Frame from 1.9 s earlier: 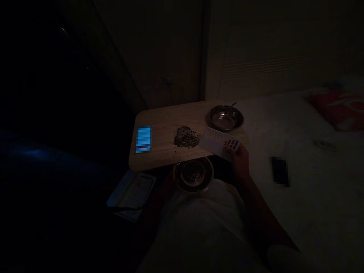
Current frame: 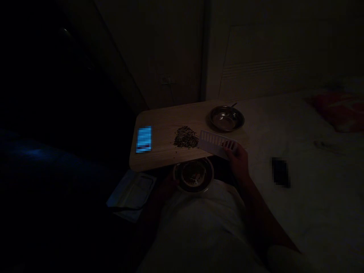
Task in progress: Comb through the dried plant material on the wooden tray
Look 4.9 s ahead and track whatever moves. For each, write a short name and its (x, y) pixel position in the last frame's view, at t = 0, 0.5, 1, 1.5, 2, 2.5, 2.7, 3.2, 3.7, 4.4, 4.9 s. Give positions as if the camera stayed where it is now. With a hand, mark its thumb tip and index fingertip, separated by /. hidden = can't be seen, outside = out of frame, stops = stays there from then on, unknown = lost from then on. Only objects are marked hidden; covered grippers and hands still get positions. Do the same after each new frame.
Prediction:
white slotted plastic comb: (218, 144) (217, 146) (215, 149) (214, 150) (211, 151) (226, 140) (230, 142) (228, 142) (225, 142) (226, 146) (226, 147)
right hand: (225, 148)/(225, 144) (225, 149)/(225, 145) (224, 150)/(224, 148) (223, 151)/(224, 149) (221, 152)/(221, 149) (235, 145)/(235, 142) (238, 145)/(239, 142) (236, 145)/(237, 142) (234, 145)/(235, 142) (234, 148)/(235, 145) (236, 149)/(237, 147)

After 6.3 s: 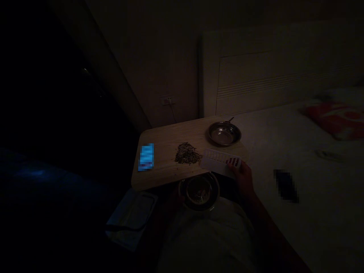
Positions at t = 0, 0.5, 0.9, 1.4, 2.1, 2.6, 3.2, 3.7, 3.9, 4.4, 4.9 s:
white slotted plastic comb: (221, 162) (216, 164) (216, 162) (215, 161) (210, 165) (223, 161) (225, 158) (222, 157) (222, 156) (220, 159) (219, 160)
right hand: (228, 164)/(229, 162) (224, 166)/(225, 164) (225, 164)/(225, 162) (223, 163)/(223, 160) (219, 164)/(220, 162) (232, 163)/(233, 161) (233, 161)/(234, 158) (230, 159)/(230, 156) (229, 159)/(229, 156) (227, 160)/(226, 157) (227, 162)/(226, 159)

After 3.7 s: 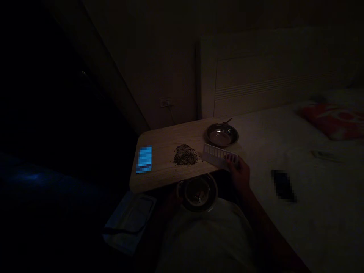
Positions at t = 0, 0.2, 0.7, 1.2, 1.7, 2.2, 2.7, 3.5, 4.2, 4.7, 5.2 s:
white slotted plastic comb: (220, 158) (220, 158) (218, 160) (217, 161) (218, 163) (217, 163) (215, 166) (213, 176) (216, 174) (215, 175) (213, 175)
right hand: (227, 160)/(227, 157) (227, 160)/(227, 157) (225, 161)/(224, 158) (225, 163)/(224, 160) (227, 164)/(226, 161) (224, 165)/(224, 163) (225, 166)/(225, 164) (217, 174)/(219, 175) (220, 176)/(221, 175) (218, 178)/(217, 176) (217, 177)/(217, 176)

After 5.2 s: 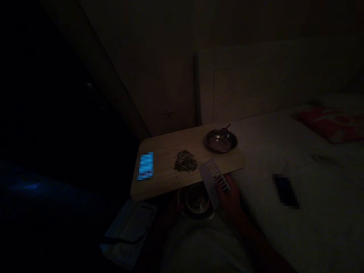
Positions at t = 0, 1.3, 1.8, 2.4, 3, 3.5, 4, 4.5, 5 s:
white slotted plastic comb: (214, 181) (213, 174) (212, 174) (213, 171) (213, 175) (212, 177) (213, 177) (212, 177) (220, 170)
right hand: (218, 183)/(217, 182) (216, 175)/(218, 178) (216, 175)/(218, 178) (217, 173)/(219, 174) (216, 177)/(221, 174) (214, 179)/(218, 174) (214, 178)/(218, 174) (215, 179)/(218, 175) (223, 173)/(227, 170)

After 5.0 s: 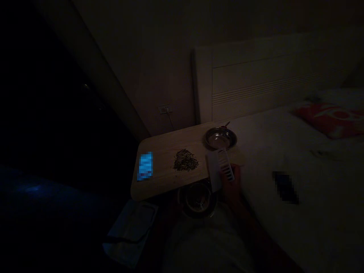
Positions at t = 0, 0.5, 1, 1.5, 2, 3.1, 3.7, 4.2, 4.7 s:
white slotted plastic comb: (220, 168) (219, 162) (208, 162) (212, 164) (212, 165) (216, 169) (216, 167) (214, 169) (213, 170)
right hand: (222, 171)/(227, 168) (226, 164)/(227, 162) (217, 163)/(214, 161) (219, 165)/(217, 163) (220, 167)/(218, 164) (222, 169)/(221, 167) (221, 168)/(221, 166) (220, 169)/(220, 167) (219, 170)/(219, 169)

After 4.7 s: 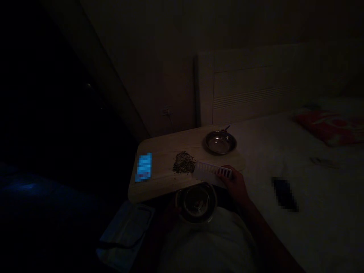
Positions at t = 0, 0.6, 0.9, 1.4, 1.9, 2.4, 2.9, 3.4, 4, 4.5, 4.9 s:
white slotted plastic comb: (212, 174) (209, 177) (220, 166) (216, 169) (209, 177) (214, 169) (214, 171) (214, 176) (209, 165) (213, 168) (213, 168)
right hand: (219, 175)/(219, 173) (216, 176)/(216, 174) (228, 167)/(227, 165) (222, 168)/(221, 167) (217, 175)/(215, 174) (222, 170)/(219, 167) (222, 172)/(220, 170) (222, 176)/(221, 174) (218, 167)/(215, 165) (220, 169)/(219, 166) (221, 169)/(219, 166)

